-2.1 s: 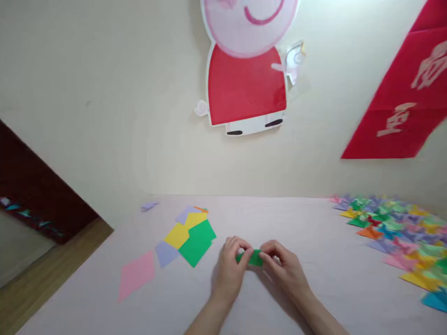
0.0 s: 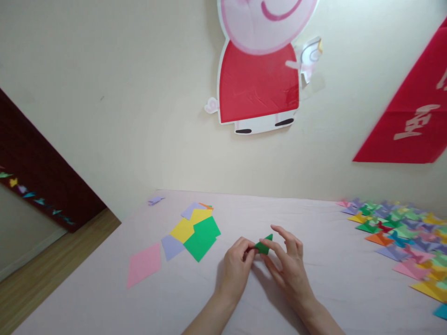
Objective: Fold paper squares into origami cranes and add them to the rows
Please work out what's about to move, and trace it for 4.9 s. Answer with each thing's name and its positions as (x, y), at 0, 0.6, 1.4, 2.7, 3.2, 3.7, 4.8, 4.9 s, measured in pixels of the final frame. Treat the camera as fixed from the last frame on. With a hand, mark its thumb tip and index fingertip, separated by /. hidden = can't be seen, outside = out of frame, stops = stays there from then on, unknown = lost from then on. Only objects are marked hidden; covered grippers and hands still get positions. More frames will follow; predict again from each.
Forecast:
folded green origami paper: (263, 246) (266, 251) (265, 248) (260, 258) (260, 252) (263, 257) (263, 269) (258, 274)
left hand: (254, 250)/(258, 255) (255, 251)/(260, 257) (256, 248)/(261, 250) (256, 248)/(255, 256) (264, 255)/(261, 258) (269, 263)/(267, 265) (256, 265)/(257, 281) (248, 274)/(253, 279)
right hand: (268, 251)/(262, 244) (265, 254)/(261, 243) (265, 251)/(269, 242) (261, 252)/(262, 250) (265, 248)/(268, 257) (265, 247)/(268, 256) (259, 255)/(257, 255) (255, 261)/(255, 263)

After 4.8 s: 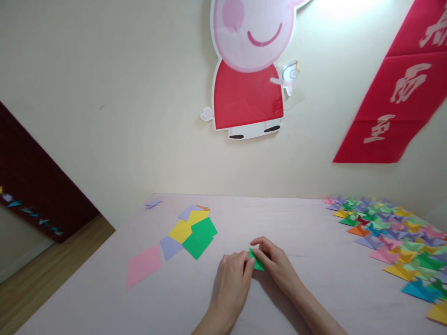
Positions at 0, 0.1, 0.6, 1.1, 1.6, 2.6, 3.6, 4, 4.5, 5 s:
left hand: (250, 258)/(251, 272) (243, 267)/(248, 272) (242, 284)/(253, 269) (240, 286)/(253, 276) (244, 289)/(253, 280) (253, 297)/(251, 270) (251, 296)/(252, 279) (249, 297)/(251, 280) (250, 294)/(254, 277) (250, 293)/(254, 277)
right hand: (253, 248)/(251, 250) (249, 255)/(250, 257) (256, 250)/(251, 251) (259, 268)/(259, 273) (255, 259)/(258, 265) (257, 264)/(257, 273) (254, 268)/(255, 274) (255, 265)/(258, 271) stops

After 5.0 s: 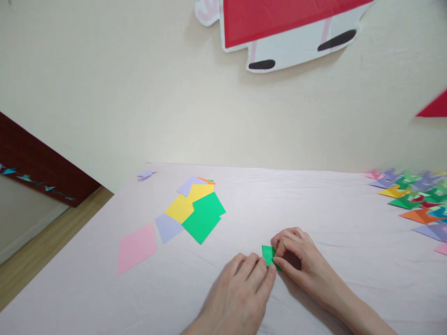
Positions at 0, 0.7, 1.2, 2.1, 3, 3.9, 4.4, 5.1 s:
folded green origami paper: (270, 257) (271, 258) (271, 257) (268, 257) (263, 267) stops
left hand: (270, 290)/(274, 270) (269, 289)/(272, 273) (268, 290)/(271, 271) (264, 293)/(277, 268) (259, 280)/(262, 271) (263, 278)/(263, 277) (262, 278)/(264, 279) (251, 270)/(258, 276)
right hand: (275, 256)/(281, 263) (277, 252)/(278, 257) (279, 258)/(274, 252) (287, 280)/(266, 267) (278, 264)/(264, 269) (273, 273)/(264, 272) (272, 273)/(263, 272) (273, 270)/(270, 277)

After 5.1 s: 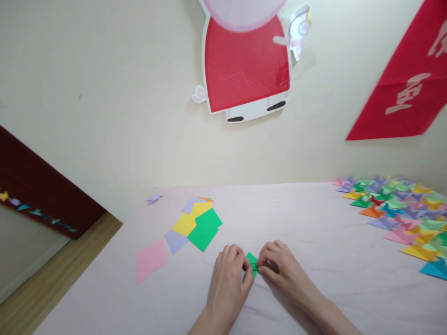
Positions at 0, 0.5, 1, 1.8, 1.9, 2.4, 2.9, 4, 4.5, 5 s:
left hand: (245, 268)/(249, 271) (246, 263)/(249, 269) (246, 262)/(248, 267) (246, 261)/(248, 260) (246, 262)/(248, 260) (245, 263)/(248, 260) (243, 265)/(248, 260) (242, 272)/(248, 264) (247, 266)/(250, 260) (245, 258)/(251, 258)
right hand: (261, 266)/(259, 271) (259, 263)/(257, 268) (257, 260)/(257, 265) (258, 261)/(259, 266) (259, 262)/(258, 266) (262, 262)/(255, 263) (258, 262)/(254, 263) (256, 281)/(245, 268) (253, 257)/(252, 264) (263, 270)/(253, 274)

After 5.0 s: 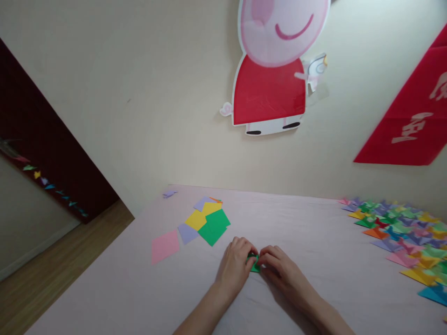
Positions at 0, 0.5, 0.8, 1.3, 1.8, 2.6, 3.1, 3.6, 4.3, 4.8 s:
left hand: (251, 256)/(256, 257) (241, 276)/(252, 265) (242, 277)/(253, 269) (242, 279)/(252, 273) (245, 284)/(253, 271) (245, 283)/(253, 269) (245, 282)/(252, 271) (251, 281)/(255, 270) (251, 279)/(253, 274) (252, 272)/(251, 275)
right hand: (267, 268)/(258, 270) (265, 265)/(256, 266) (260, 265)/(256, 270) (258, 259)/(257, 264) (257, 260)/(257, 265) (258, 260)/(257, 263) (261, 265)/(254, 258) (268, 265)/(261, 266) (266, 274)/(257, 277) (264, 273)/(259, 277)

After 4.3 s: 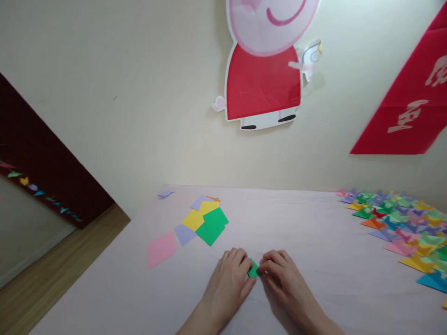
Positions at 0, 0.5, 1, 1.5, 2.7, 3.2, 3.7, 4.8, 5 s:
folded green origami paper: (253, 269) (254, 268) (254, 267) (255, 269) (252, 269) (251, 267) (253, 264) (258, 256) (260, 265)
left hand: (251, 278)/(253, 272) (252, 270)/(251, 273) (246, 265)/(247, 269) (246, 265)/(247, 267) (250, 270)/(251, 267) (238, 277)/(249, 264) (249, 257)/(250, 262) (252, 257)/(253, 256) (254, 260)/(259, 261)
right hand: (266, 272)/(257, 276) (264, 271)/(259, 275) (260, 267)/(262, 274) (261, 266)/(263, 273) (263, 269)/(258, 269) (266, 270)/(257, 268) (259, 263)/(259, 272) (264, 252)/(263, 256) (261, 256)/(262, 256)

